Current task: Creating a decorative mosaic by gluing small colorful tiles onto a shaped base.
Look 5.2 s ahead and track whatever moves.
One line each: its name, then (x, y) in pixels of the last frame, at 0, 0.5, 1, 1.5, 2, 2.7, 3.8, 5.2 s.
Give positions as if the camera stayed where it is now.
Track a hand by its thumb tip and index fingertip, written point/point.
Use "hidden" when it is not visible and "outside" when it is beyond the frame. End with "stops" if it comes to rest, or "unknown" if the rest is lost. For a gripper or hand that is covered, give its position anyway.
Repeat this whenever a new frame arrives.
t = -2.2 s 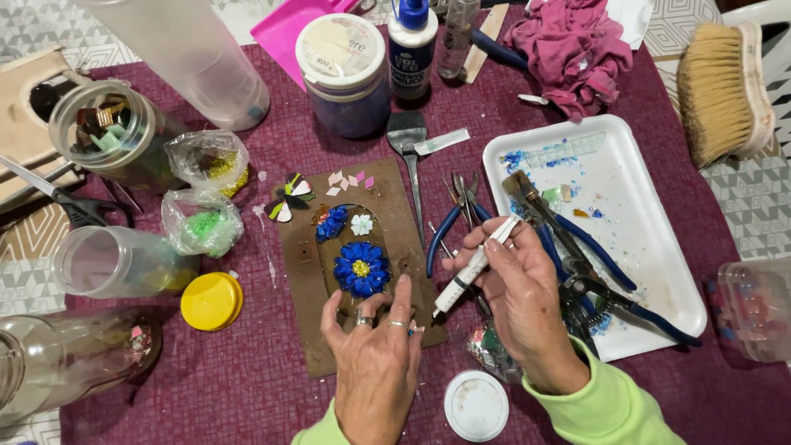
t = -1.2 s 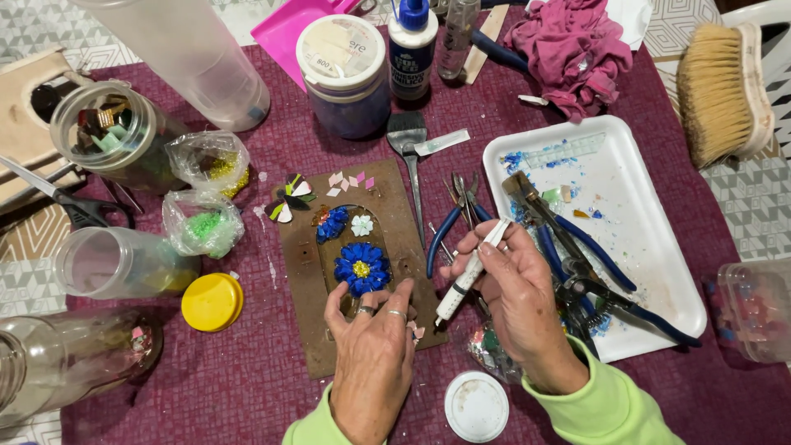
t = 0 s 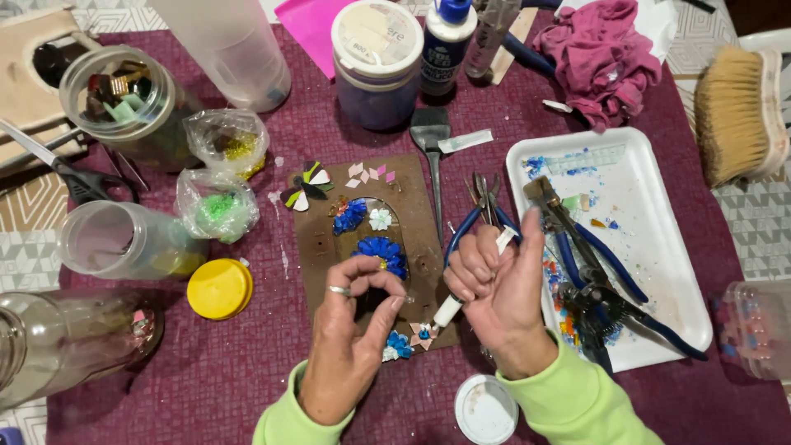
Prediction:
white glue syringe: (476, 274) (465, 282) (462, 282) (461, 282) (462, 279) (503, 224) (475, 237) (475, 237)
small pale pink petal tile: (409, 299) (400, 296) (401, 297) (400, 297) (401, 298) (402, 300) (414, 312) (417, 321)
left hand: (397, 300)/(377, 265) (388, 294)/(368, 263) (390, 296)/(369, 261) (390, 297)/(369, 260) (391, 298)/(371, 260) (389, 300)/(372, 266) (402, 306)/(387, 278) (386, 342)/(380, 317)
right hand: (533, 212)/(502, 267) (506, 223)/(483, 252) (502, 223)/(481, 252) (499, 223)/(479, 252) (499, 218)/(480, 249) (498, 219)/(497, 187) (421, 316)/(416, 308) (429, 319)/(424, 312)

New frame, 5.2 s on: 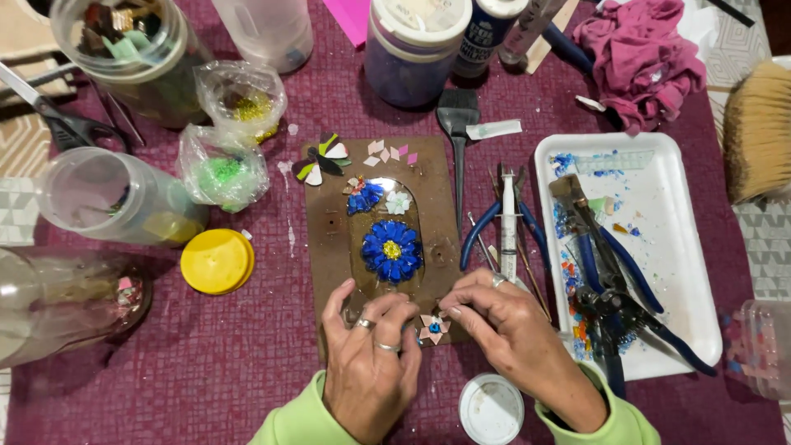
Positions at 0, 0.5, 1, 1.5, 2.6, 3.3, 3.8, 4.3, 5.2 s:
small pale pink petal tile: (439, 310) (435, 310) (435, 314) (435, 314) (434, 317) (441, 323) (446, 327) stops
left hand: (407, 330)/(408, 303) (408, 327)/(410, 301) (405, 345)/(412, 304) (406, 344)/(415, 313) (407, 342)/(416, 318) (390, 338)/(406, 310) (386, 333)/(400, 297) (374, 323)/(381, 282) (394, 337)/(406, 272)
right hand: (451, 310)/(446, 302) (447, 312)/(442, 305) (446, 314)/(442, 306) (445, 315)/(443, 308) (443, 322)/(439, 307) (468, 310)/(446, 294) (461, 343)/(461, 312) (453, 339)/(453, 311) (453, 340)/(451, 314)

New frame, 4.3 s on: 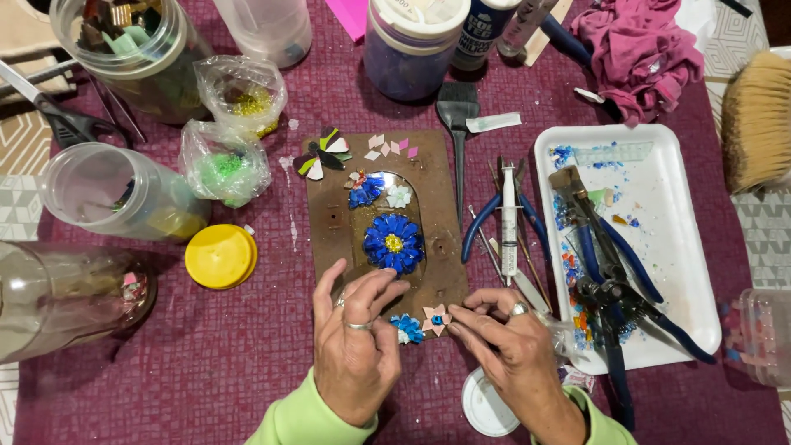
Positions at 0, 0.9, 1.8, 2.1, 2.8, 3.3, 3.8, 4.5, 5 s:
left hand: (374, 316)/(381, 275) (394, 330)/(406, 265) (389, 321)/(385, 252) (384, 317)/(374, 260) (374, 321)/(374, 255) (371, 311)/(363, 256) (373, 311)/(367, 258) (376, 313)/(371, 259) (419, 340)/(425, 316)
right hand: (453, 332)/(452, 304) (453, 333)/(450, 307) (480, 344)/(495, 263) (480, 345)/(498, 261) (473, 350)/(483, 265) (452, 337)/(486, 268) (449, 333)/(492, 269) (452, 334)/(492, 268) (469, 336)/(506, 272)

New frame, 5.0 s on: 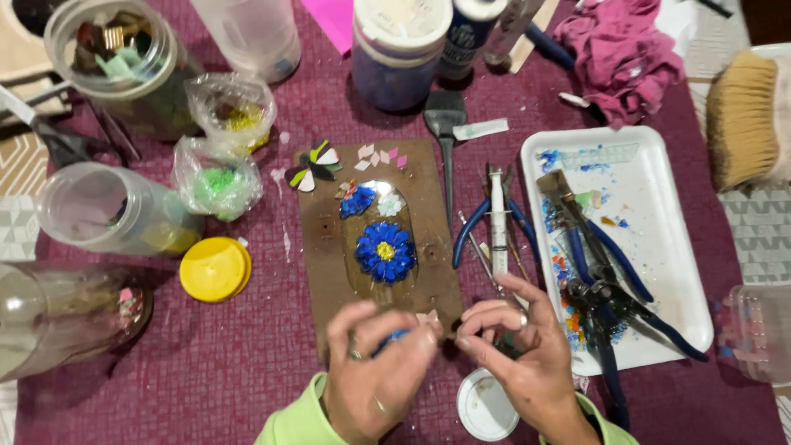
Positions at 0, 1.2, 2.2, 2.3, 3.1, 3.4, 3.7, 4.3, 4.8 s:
white glue syringe: (498, 222) (500, 232) (500, 314) (497, 315) (494, 314) (492, 317) (491, 317) (520, 310) (529, 288)
small pale pink petal tile: (450, 335) (370, 300) hidden hidden hidden hidden hidden hidden hidden
left hand: (412, 348)/(416, 325) (374, 309)/(354, 279) (372, 305)/(362, 284) (372, 306)/(362, 285) (375, 304)/(368, 286) (374, 304)/(367, 286) (374, 303)/(366, 285) (379, 307)/(362, 290) (410, 324)/(385, 324)
right hand: (463, 342)/(497, 278) (497, 237)/(526, 190) (586, 286)/(528, 299) (584, 284)/(525, 299) (578, 283)/(526, 298) (579, 288)/(525, 301) (580, 289)/(525, 302) (676, 320)/(562, 327) (491, 312)/(500, 281)

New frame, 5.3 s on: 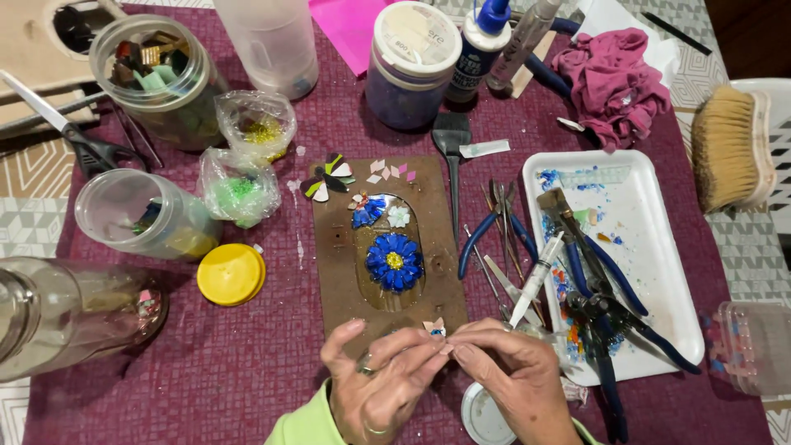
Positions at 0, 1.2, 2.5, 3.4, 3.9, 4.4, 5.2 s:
left hand: (439, 352)/(423, 368) (405, 342)/(416, 285) (407, 347)/(418, 283) (413, 342)/(419, 283) (410, 343)/(418, 284) (404, 341)/(411, 280) (396, 344)/(404, 283)
right hand: (459, 355)/(451, 345) (466, 337)/(464, 336) (460, 333)/(459, 335) (457, 334)/(456, 334) (475, 328)/(462, 331) (470, 335)/(461, 326) (494, 336)/(507, 292)

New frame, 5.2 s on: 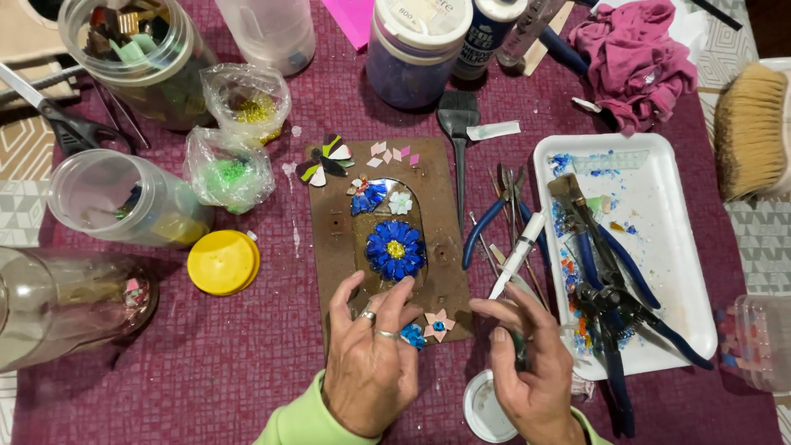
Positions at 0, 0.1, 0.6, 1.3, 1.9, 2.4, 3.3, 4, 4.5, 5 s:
left hand: (395, 339)/(405, 276) (394, 341)/(403, 275) (410, 367)/(395, 292) (409, 360)/(392, 287) (409, 363)/(395, 289) (410, 363)/(397, 287) (408, 361)/(400, 286) (410, 360)/(400, 285) (416, 338)/(405, 282) (426, 320)/(404, 275)
right hand: (499, 330)/(514, 286) (496, 330)/(508, 283) (492, 341)/(506, 279) (488, 340)/(503, 275) (484, 344)/(495, 275) (482, 343)/(492, 274) (478, 341)/(490, 275) (477, 341)/(493, 275) (476, 340)/(490, 275) (485, 336)/(501, 278)

